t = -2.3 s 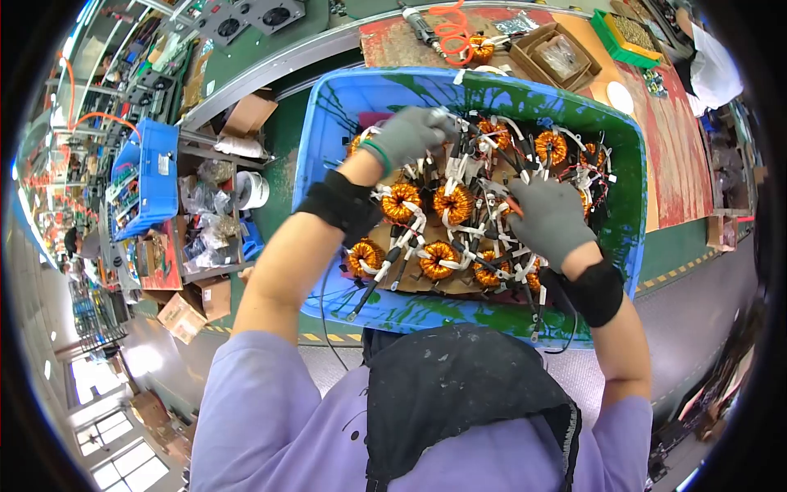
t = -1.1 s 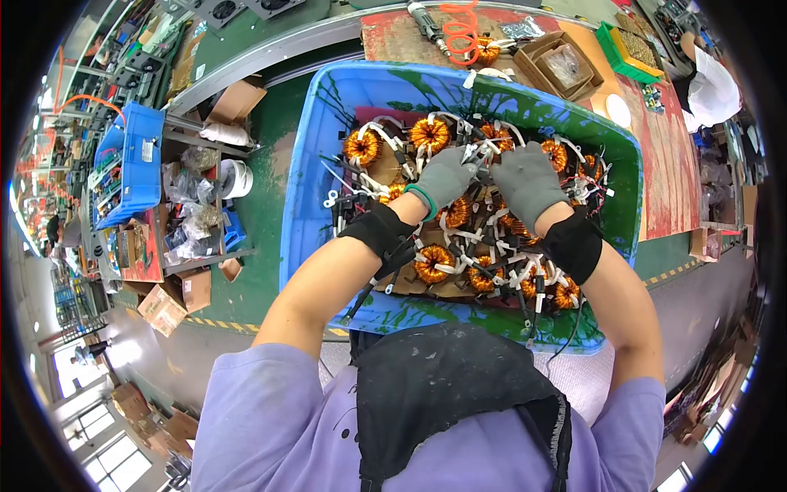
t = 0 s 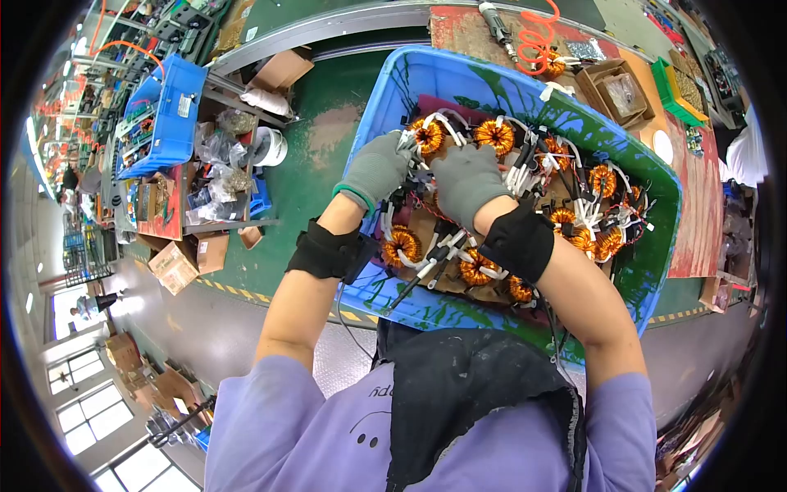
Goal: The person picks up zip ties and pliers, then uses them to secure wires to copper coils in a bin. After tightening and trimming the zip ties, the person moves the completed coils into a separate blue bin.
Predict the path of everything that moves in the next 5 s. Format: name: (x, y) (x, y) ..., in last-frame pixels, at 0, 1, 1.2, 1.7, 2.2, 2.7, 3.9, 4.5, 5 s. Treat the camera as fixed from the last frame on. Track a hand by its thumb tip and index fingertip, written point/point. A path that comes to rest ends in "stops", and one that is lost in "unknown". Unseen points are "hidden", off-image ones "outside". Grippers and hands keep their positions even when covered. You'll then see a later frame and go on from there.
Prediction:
orange-handled cutting pliers: hidden (602, 214) (572, 183) (558, 180) (650, 254) (607, 170) (649, 261) hidden hidden
bunch of white zip ties: (406, 141) (555, 127) (537, 120) (528, 104) (441, 131) (407, 188) hidden hidden hidden
left hand: (408, 152)/(401, 150) (553, 139)/(551, 140) (544, 134)/(545, 137) (536, 119)/(540, 124) (443, 139)/(453, 147) (417, 201)/(411, 215) (550, 201)/(514, 184) (571, 199)/(533, 176) (539, 220)/(518, 176)
right hand: (447, 188)/(446, 178) (600, 220)/(608, 213) (579, 188)/(581, 179) (566, 191)/(566, 183) (643, 228)/(645, 220) (596, 176)/(597, 160) (635, 234)/(630, 223) (612, 228)/(600, 208) (627, 248)/(626, 228)

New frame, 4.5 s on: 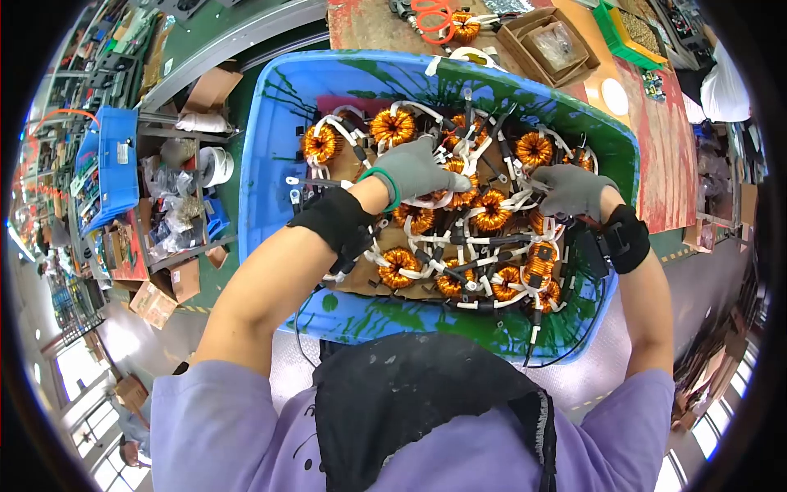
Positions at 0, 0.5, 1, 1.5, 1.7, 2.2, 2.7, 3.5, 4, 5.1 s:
bunch of white zip ties: hidden hidden hidden hidden (505, 167) hidden hidden (150, 429) (152, 416) (111, 374)
bundle of copper coils with leads: (516, 234) (514, 235) (636, 321) (657, 363) (647, 382) (647, 375) (652, 375) (693, 407) (173, 460) (78, 306)
bundle of copper coils with leads: (445, 197) (441, 210) (447, 208) (471, 213) (478, 214) (565, 240) (550, 237) (220, 477) (155, 415) (106, 361)
left hand: (477, 187)/(439, 163) (444, 217)/(421, 167) (472, 192)/(425, 180) (491, 186)/(463, 171) (505, 191)/(482, 166) (594, 222)/(585, 189) (566, 223)/(558, 203) (185, 448)/(177, 451) (158, 413)/(148, 412) (110, 365)/(104, 362)
right hand: (547, 206)/(531, 182) (568, 228)/(566, 203) (676, 348)/(703, 322) (678, 403)/(706, 387) (669, 406)/(695, 395) (664, 383)/(684, 375) (669, 377)/(688, 371) unknown

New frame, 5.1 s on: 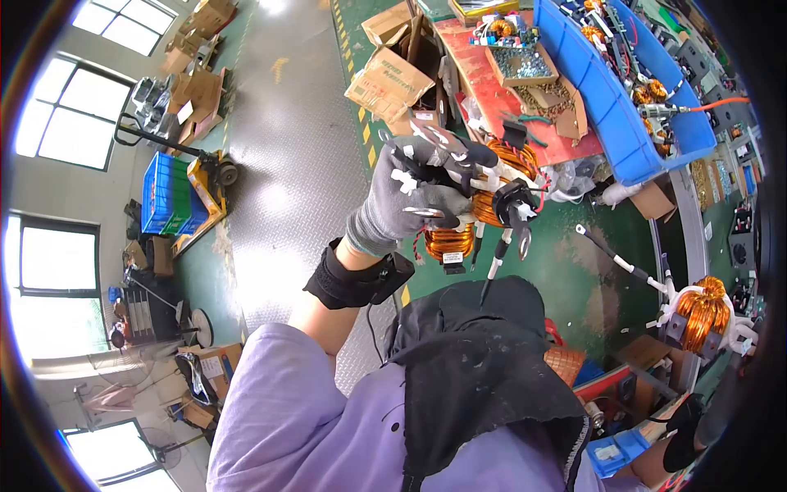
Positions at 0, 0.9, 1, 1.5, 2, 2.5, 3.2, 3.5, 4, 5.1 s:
bunch of white zip ties: (405, 181) (579, 27) (578, 15) (582, 19) (635, 36) (657, 72) (668, 109) (663, 83) hidden (682, 72)
bundle of copper coils with leads: (701, 314) (744, 163) (742, 156) (738, 143) (712, 127) (666, 136) (666, 130) stops
bundle of copper coils with leads: (486, 205) (584, 99) (583, 90) (588, 89) (619, 94) (639, 146) (629, 140) (637, 132) hidden (621, 130)
copper toroidal coil with leads: hidden (656, 88) (656, 88) (656, 88) (656, 88) (656, 88) (656, 88) (657, 81) (692, 57) (688, 107)
left hand: (465, 218)/(463, 166) (615, 50)/(605, 30) (613, 34)/(601, 17) (608, 35)/(608, 24) (646, 46)/(642, 34) (663, 75)/(654, 69) (669, 110)/(657, 92) (665, 81)/(658, 71) (676, 36)/(691, 62) (705, 94)/(693, 68)

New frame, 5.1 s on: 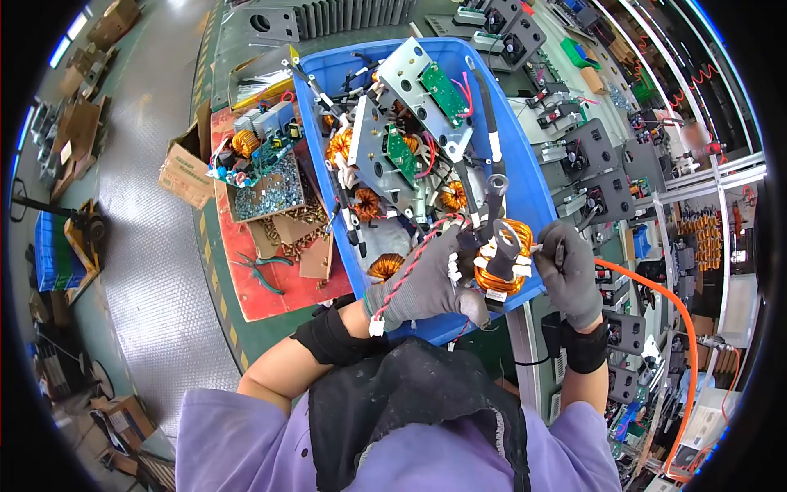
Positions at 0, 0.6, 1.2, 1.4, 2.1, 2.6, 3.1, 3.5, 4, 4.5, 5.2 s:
orange-handled cutting pliers: hidden hidden hidden (479, 384) (315, 416) hidden hidden hidden hidden outside outside
bunch of white zip ties: (455, 268) (435, 250) (456, 292) (455, 367) (226, 346) (188, 162) (197, 151) (203, 143) (226, 365) outside outside
copper toroidal coil with leads: (504, 256) (512, 190) (491, 216) (491, 216) (491, 216) hidden hidden hidden hidden hidden hidden
single white zip tie: hidden hidden hidden hidden (291, 391) hidden hidden hidden outside outside hidden
left hand: (491, 322)/(506, 245) (460, 268)/(460, 263) (476, 286)/(491, 305) (469, 349)/(485, 359) (233, 356)/(240, 352) (192, 159)/(195, 158) (243, 112)/(244, 113) (208, 138)/(213, 139) (244, 359)/(250, 363) outside outside
right hand: (544, 254)/(549, 249) (547, 186)/(548, 176) (480, 344)/(490, 313) (456, 380)/(470, 363) (299, 405)/(303, 391) (201, 281)/(226, 272) (194, 292)/(215, 295) (205, 338)/(232, 343) outside outside outside

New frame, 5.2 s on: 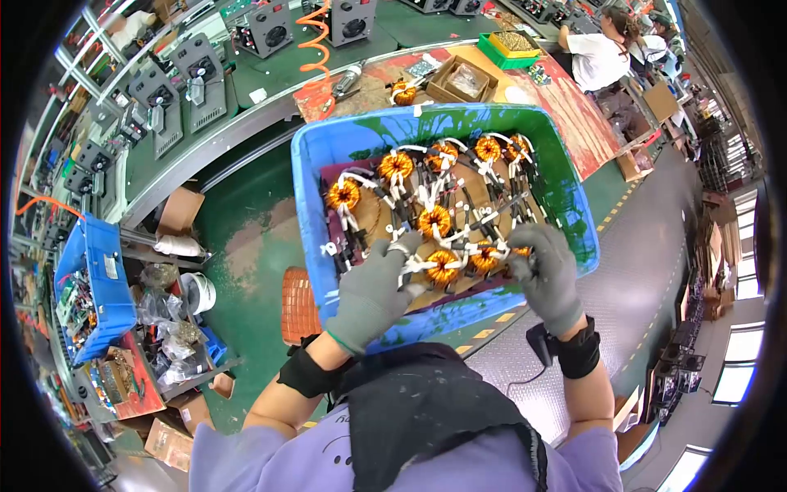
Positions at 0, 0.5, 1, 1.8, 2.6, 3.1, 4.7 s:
orange-handled cutting pliers: (521, 251) (523, 100) (524, 108) stops
bunch of white zip ties: (401, 252) (438, 247) (450, 254) hidden hidden hidden hidden
copper toroidal coil with leads: (434, 221) (434, 221) (434, 221) (503, 257) (328, 329) (295, 372) hidden
copper toroidal coil with leads: (443, 156) (443, 156) (443, 156) (443, 156) (462, 150) (478, 179) hidden
left hand: (415, 286)/(414, 254) (443, 259)/(438, 249) (451, 263)/(443, 261) (506, 250)/(512, 261) (334, 346)/(339, 291) (290, 436)/(288, 387) (177, 353)/(175, 339)
right hand: (511, 257)/(516, 242) (526, 101)/(529, 93) (499, 222)/(498, 218) (581, 305)/(562, 304) (473, 141)/(469, 135) (535, 160)/(499, 141) (203, 363)/(201, 353)

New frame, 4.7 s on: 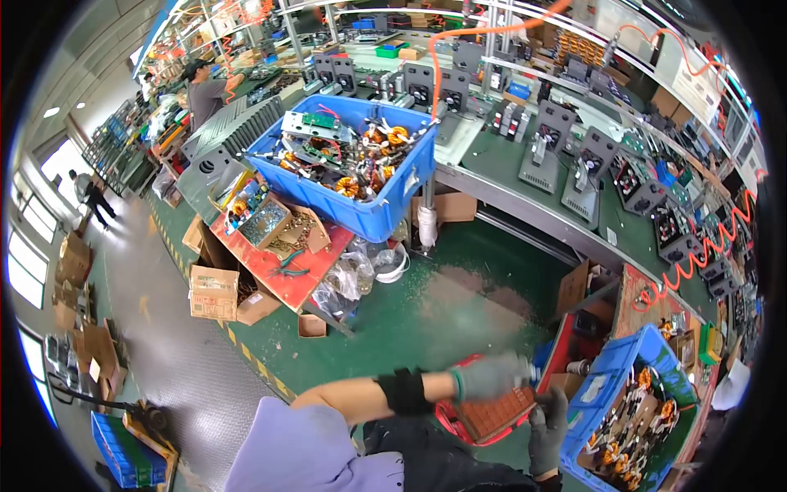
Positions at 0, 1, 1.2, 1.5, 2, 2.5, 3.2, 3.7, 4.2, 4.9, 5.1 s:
bunch of white zip ties: hidden (615, 438) (604, 434) (586, 427) (613, 429) (622, 429) (621, 414) (621, 418) (626, 418) (635, 417) (636, 419)
single white zip tie: hidden (632, 465) (635, 458) (629, 452) (617, 440) (657, 422) hidden hidden hidden hidden hidden
left hand: (515, 378)/(524, 368) (614, 443)/(610, 439) (618, 423)/(614, 419) (603, 439)/(597, 437) (609, 433)/(604, 432) (621, 436)/(615, 430) (622, 425)/(622, 420) (624, 429)/(619, 420) (626, 430)/(628, 424) (633, 427)/(635, 428) (633, 432)/(633, 432)
right hand: (539, 409)/(541, 401) (635, 478)/(635, 475) (636, 469)/(635, 464) (626, 444)/(622, 441) (624, 449)/(619, 449) (657, 430)/(655, 430) (624, 473)/(620, 470) (625, 467)/(621, 467) (620, 464)/(616, 463) (642, 432)/(643, 427) (641, 431)/(643, 426)

